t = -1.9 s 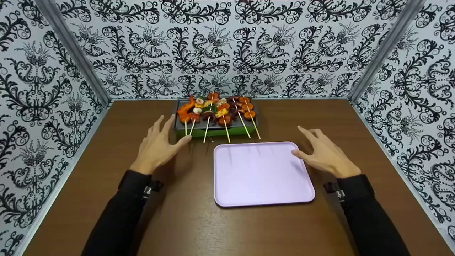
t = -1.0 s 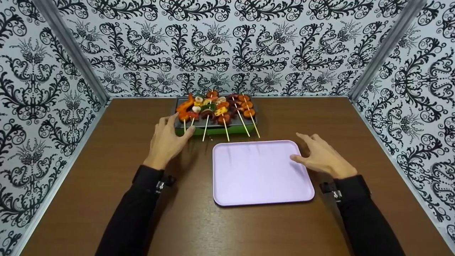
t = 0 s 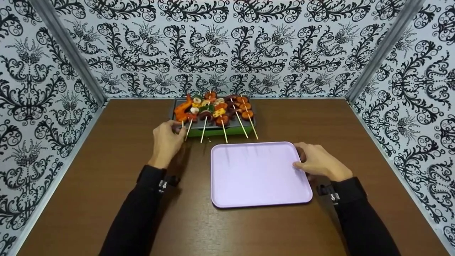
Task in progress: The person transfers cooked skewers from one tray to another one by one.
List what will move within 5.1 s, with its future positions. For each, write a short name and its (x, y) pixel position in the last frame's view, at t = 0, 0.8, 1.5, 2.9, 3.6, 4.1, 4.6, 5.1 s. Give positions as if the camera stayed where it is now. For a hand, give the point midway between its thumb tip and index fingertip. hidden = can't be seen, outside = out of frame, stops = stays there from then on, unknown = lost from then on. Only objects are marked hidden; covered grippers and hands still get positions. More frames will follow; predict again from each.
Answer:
orange chicken wing skewer: (182, 110) (182, 110) (181, 111) (196, 110) (223, 120) (248, 135) (259, 146) (267, 153)
left hand: (184, 127) (185, 129) (184, 129) (198, 134) (222, 148) (245, 164) (258, 174) (268, 182)

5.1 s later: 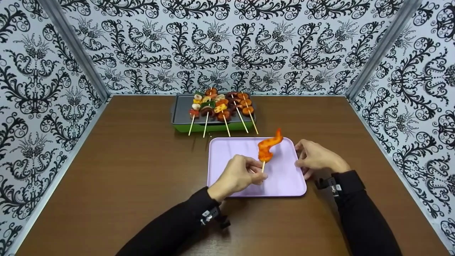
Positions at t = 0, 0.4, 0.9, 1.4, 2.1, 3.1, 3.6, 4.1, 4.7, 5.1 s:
orange chicken wing skewer: (267, 147) (272, 154) (277, 155) (281, 159) stops
left hand: (267, 175) (274, 182) (282, 182) (290, 189) (294, 193) (285, 181) (283, 168) (268, 153) (235, 134) (219, 124)

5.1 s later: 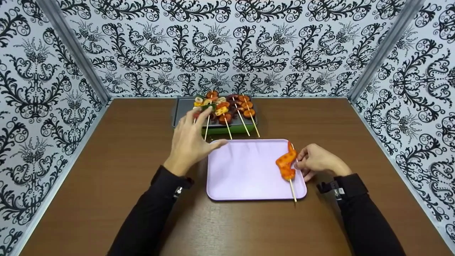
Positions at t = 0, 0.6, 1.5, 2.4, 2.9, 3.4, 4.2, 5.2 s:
vegetable skewer with red, white, yellow and green pieces: (197, 110) (197, 110) (197, 110) (197, 110) (195, 111) (194, 110) (200, 109) (220, 113)
left hand: (221, 127) (203, 120) (195, 123) (196, 128) (196, 130) (196, 131) (201, 131) (220, 139)

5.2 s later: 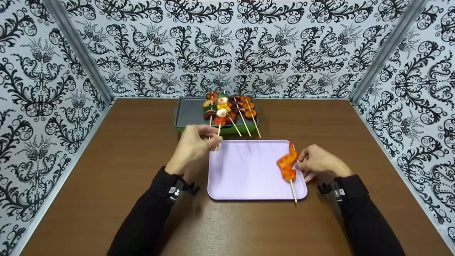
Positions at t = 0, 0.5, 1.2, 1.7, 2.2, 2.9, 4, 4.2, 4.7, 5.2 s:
vegetable skewer with red, white, yellow and green pieces: (221, 113) (233, 120) (248, 133) (257, 144) (262, 149) (268, 160) (275, 164) stops
left hand: (222, 139) (233, 146) (246, 160) (254, 172) (258, 178) (269, 189) (282, 194) (282, 195) (279, 194) (273, 182)

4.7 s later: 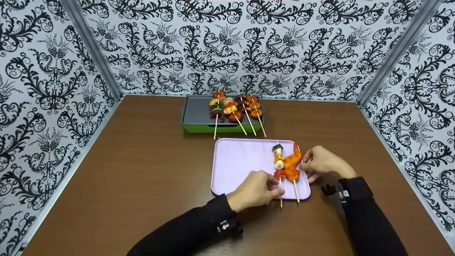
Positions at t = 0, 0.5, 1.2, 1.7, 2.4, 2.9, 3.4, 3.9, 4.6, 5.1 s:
left hand: (283, 194) (277, 181) (267, 165) (251, 147) (229, 127) (222, 123) (218, 123) (216, 126) stops

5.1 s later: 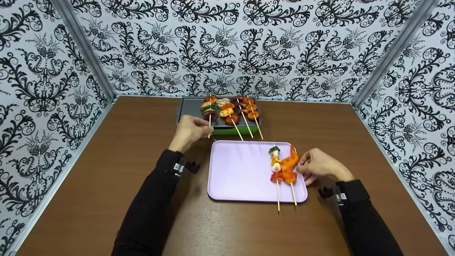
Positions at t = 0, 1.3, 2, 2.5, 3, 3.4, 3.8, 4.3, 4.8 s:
mushroom, green pepper and shrimp skewer: (210, 108) (204, 110) (206, 123) (211, 139) (220, 153) (237, 159) (251, 161) (262, 163) (264, 164)
left hand: (212, 130) (205, 136) (205, 152) (206, 170) (214, 184) (230, 189) (244, 191) (259, 193) (268, 195)

